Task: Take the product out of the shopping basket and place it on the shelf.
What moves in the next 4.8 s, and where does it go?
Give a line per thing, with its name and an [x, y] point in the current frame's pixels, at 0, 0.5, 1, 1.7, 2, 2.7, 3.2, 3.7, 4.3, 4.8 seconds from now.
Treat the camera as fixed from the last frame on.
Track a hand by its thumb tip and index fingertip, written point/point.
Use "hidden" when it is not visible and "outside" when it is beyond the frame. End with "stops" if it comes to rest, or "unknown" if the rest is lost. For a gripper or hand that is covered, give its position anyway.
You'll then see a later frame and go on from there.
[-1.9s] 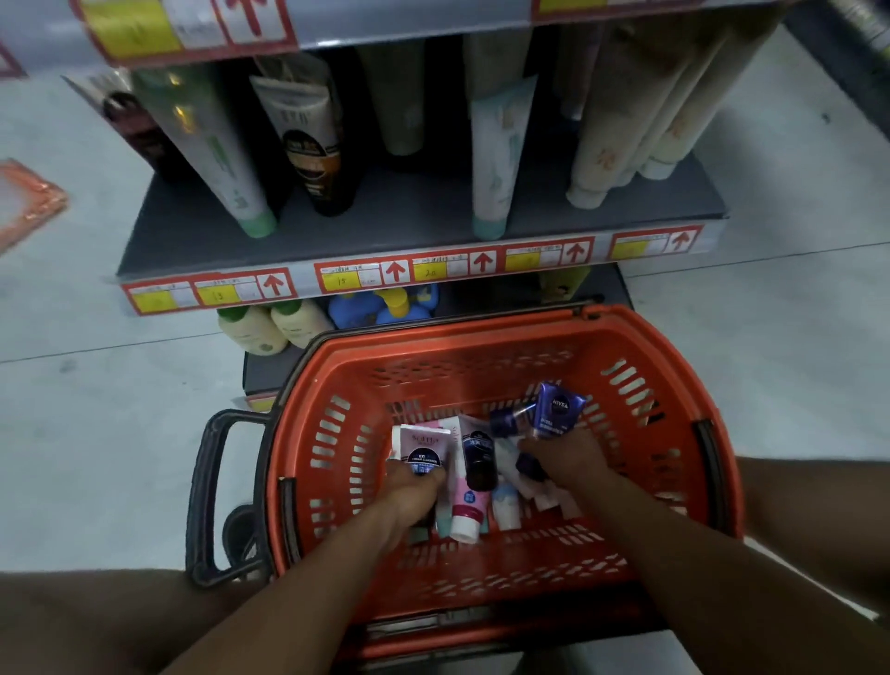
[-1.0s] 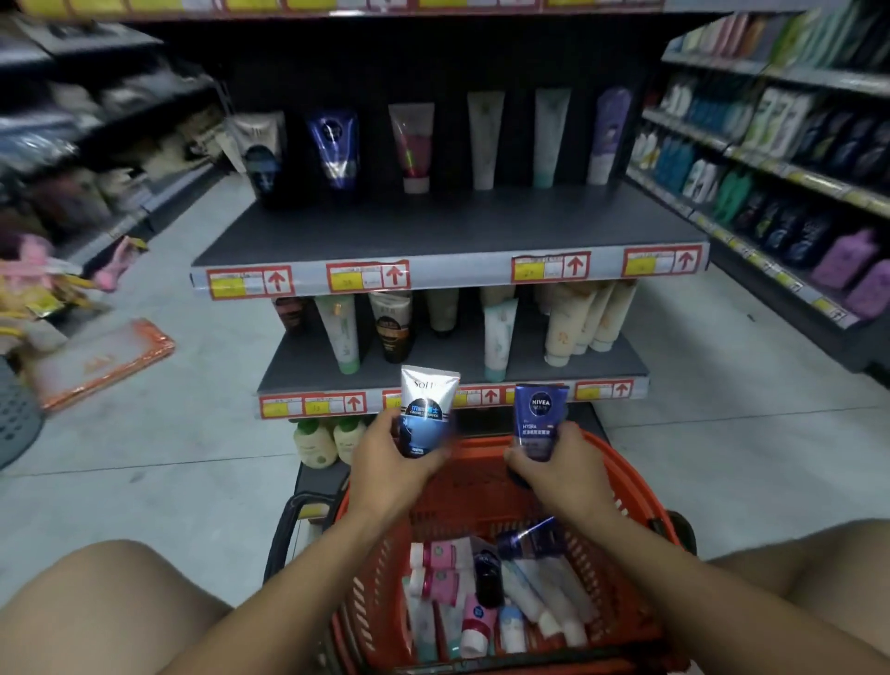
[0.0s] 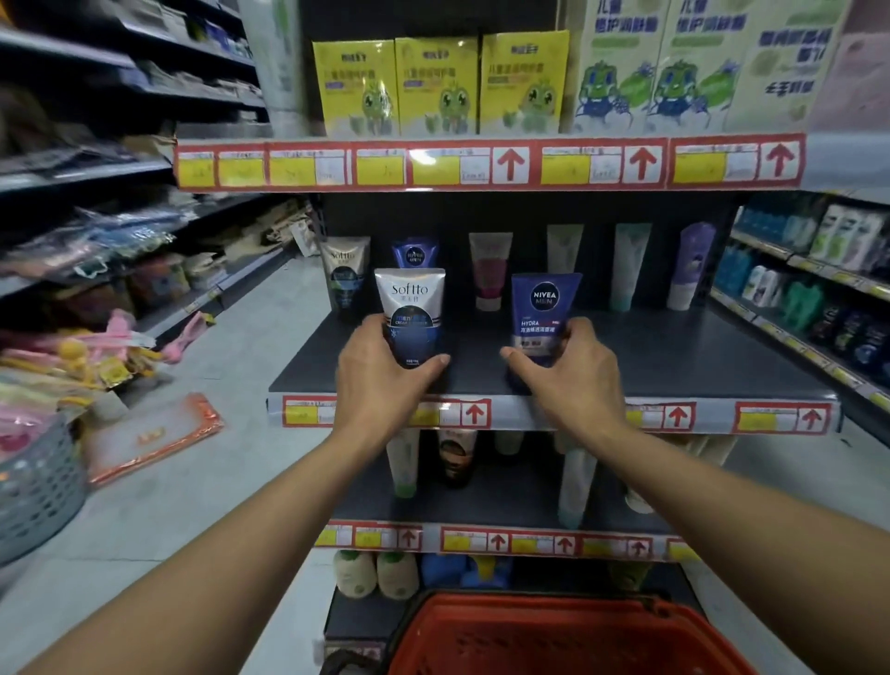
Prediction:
silver and black Softto tube: [412, 317] [417, 319] [352, 302] [340, 284] stops
blue Nivea Men tube: [541, 320] [528, 322] [444, 306] [411, 285] stops
left hand: [446, 354]/[401, 327] [445, 357]/[400, 335] [380, 340]/[334, 319] [366, 323]/[329, 309] [358, 322]/[324, 308] [360, 322]/[326, 309] [353, 336]/[316, 315] [398, 369]/[387, 336] [521, 482]/[518, 455] [520, 640]/[516, 628]
right hand: [504, 349]/[551, 335] [500, 363]/[540, 356] [419, 352]/[450, 341] [391, 327]/[416, 325] [393, 326]/[418, 324] [398, 330]/[421, 329] [405, 354]/[429, 323] [450, 372]/[466, 349] [574, 475]/[577, 469] [593, 612]/[602, 620]

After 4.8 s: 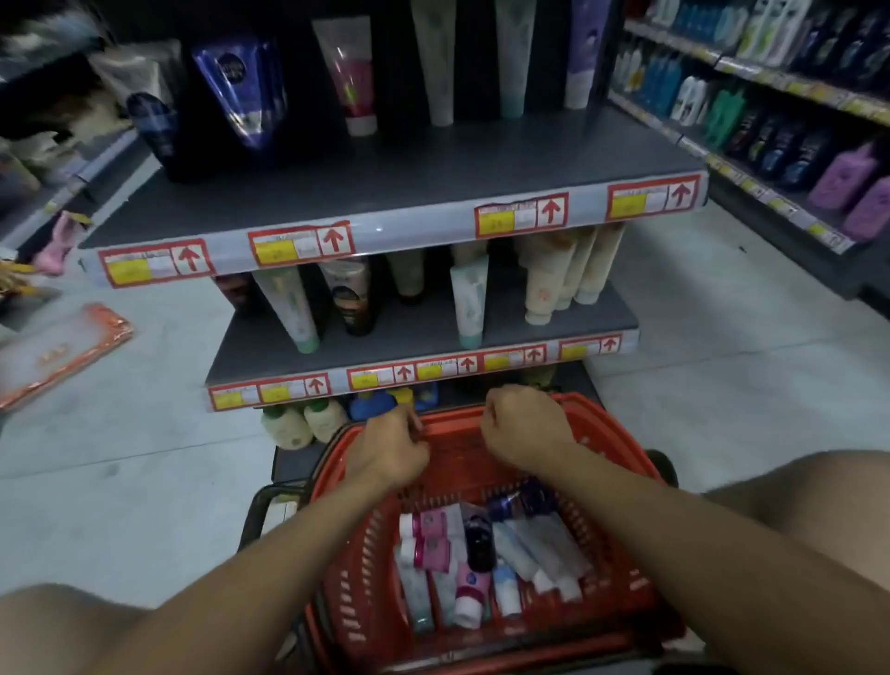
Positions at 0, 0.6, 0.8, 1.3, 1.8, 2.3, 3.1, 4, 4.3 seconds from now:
silver and black Softto tube: [477, 537] [477, 537] [478, 520] [479, 525] [463, 522] [450, 492] [382, 383] [229, 107] [249, 125]
blue Nivea Men tube: [520, 502] [520, 502] [520, 502] [515, 500] [524, 499] [517, 471] [463, 364] [376, 94] [373, 110]
left hand: [422, 445]/[419, 437] [472, 523]/[466, 527] [495, 527]/[466, 529] [503, 545]/[460, 524] [487, 544]/[445, 531] [476, 524]/[432, 503] [418, 423]/[364, 391] [284, 171]/[204, 116] [293, 179]/[227, 134]
right hand: [484, 410]/[494, 415] [514, 509]/[517, 513] [518, 506]/[514, 516] [496, 484]/[499, 499] [503, 502]/[508, 511] [491, 495]/[509, 501] [430, 398]/[473, 379] [332, 145]/[399, 121] [338, 166]/[397, 138]

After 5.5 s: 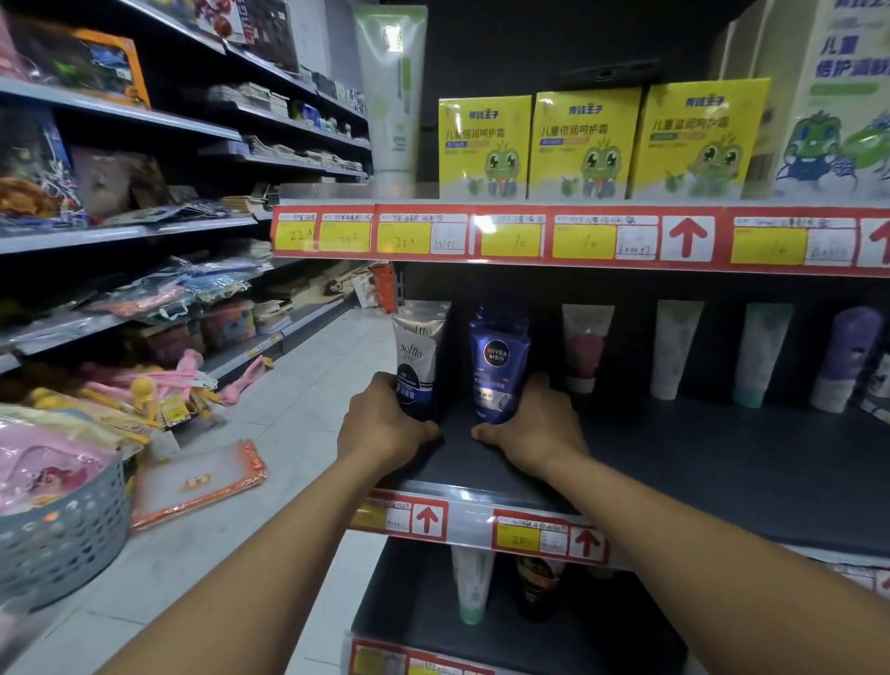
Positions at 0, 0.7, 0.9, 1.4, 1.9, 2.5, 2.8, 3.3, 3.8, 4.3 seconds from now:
left hand: [441, 427]/[400, 385] [433, 412]/[394, 382] [433, 410]/[395, 380] [430, 407]/[390, 381] [433, 410]/[385, 379] [421, 440]/[407, 407] [460, 469]/[446, 417] [594, 617]/[597, 552] outside outside
right hand: [470, 431]/[516, 392] [474, 426]/[500, 420] [475, 423]/[495, 414] [478, 422]/[497, 413] [477, 428]/[501, 420] [517, 462]/[522, 439] [570, 504]/[573, 465] [724, 639]/[712, 605] outside outside

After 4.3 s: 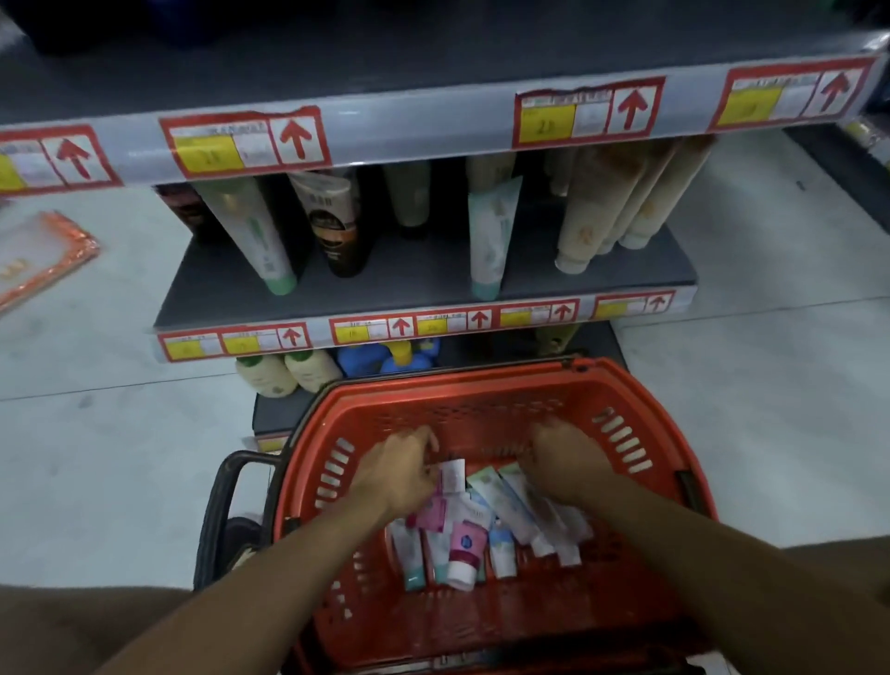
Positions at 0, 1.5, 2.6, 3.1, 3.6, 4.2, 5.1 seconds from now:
pink Softto tube with blue badge: [469, 543] [465, 515] [453, 348] outside outside outside outside
white and green tube: [563, 509] [545, 477] [573, 327] outside outside outside outside
left hand: [434, 468]/[438, 451] [472, 544]/[435, 503] [499, 397]/[422, 328] [453, 118]/outside outside [402, 3]/outside outside
right hand: [524, 451]/[523, 441] [536, 501]/[554, 485] [546, 385]/[579, 328] [512, 127]/outside [508, 2]/outside [483, 13]/[533, 28] outside

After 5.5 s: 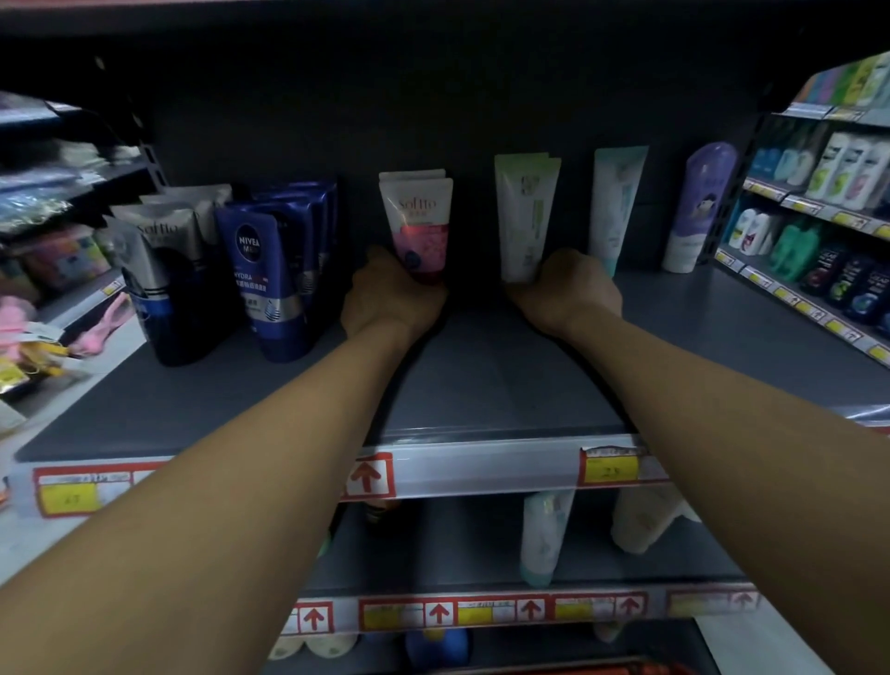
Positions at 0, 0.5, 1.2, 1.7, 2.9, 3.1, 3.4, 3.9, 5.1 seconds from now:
left hand: [447, 275]/[398, 265] [447, 275]/[396, 262] [446, 282]/[384, 265] [459, 334]/[420, 290] outside/[499, 631] outside outside outside outside
right hand: [507, 283]/[537, 288] [506, 282]/[534, 283] [499, 289]/[537, 294] [534, 340]/[533, 310] [602, 671]/[592, 633] outside outside outside outside

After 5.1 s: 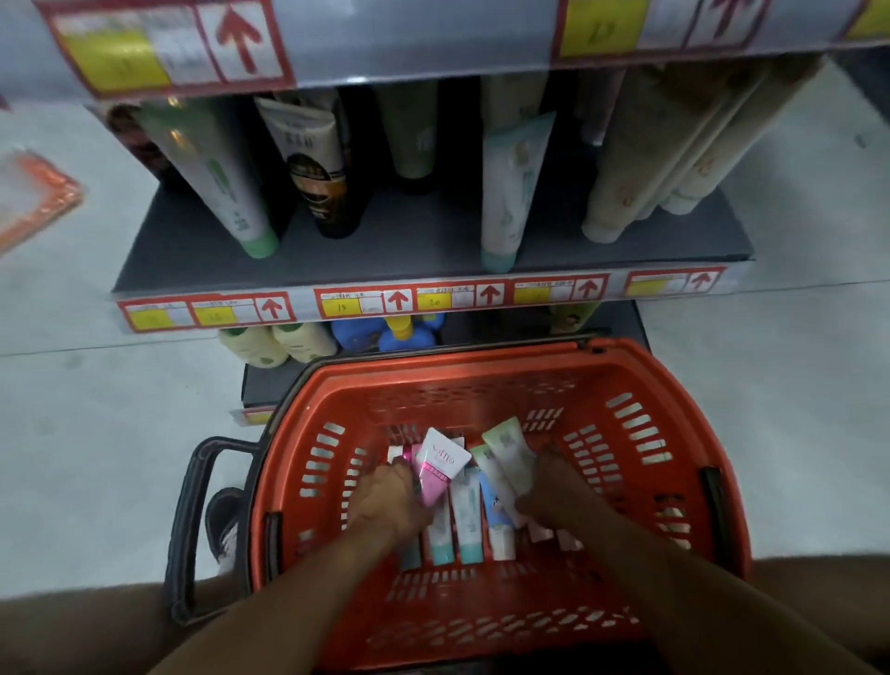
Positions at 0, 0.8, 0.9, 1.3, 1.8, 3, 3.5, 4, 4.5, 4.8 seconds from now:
pink Softto tube with green badge: [437, 468] [411, 375] [395, 341] outside outside outside outside outside outside outside
white and green tube: [512, 457] [539, 330] [565, 290] outside outside outside outside outside outside outside
left hand: [438, 494]/[408, 475] [437, 423]/[394, 397] [438, 399]/[385, 356] [422, 134]/[294, 24] outside outside outside outside outside outside
right hand: [516, 505]/[539, 455] [518, 395]/[559, 350] [527, 369]/[581, 319] [581, 60]/outside outside outside outside outside outside outside

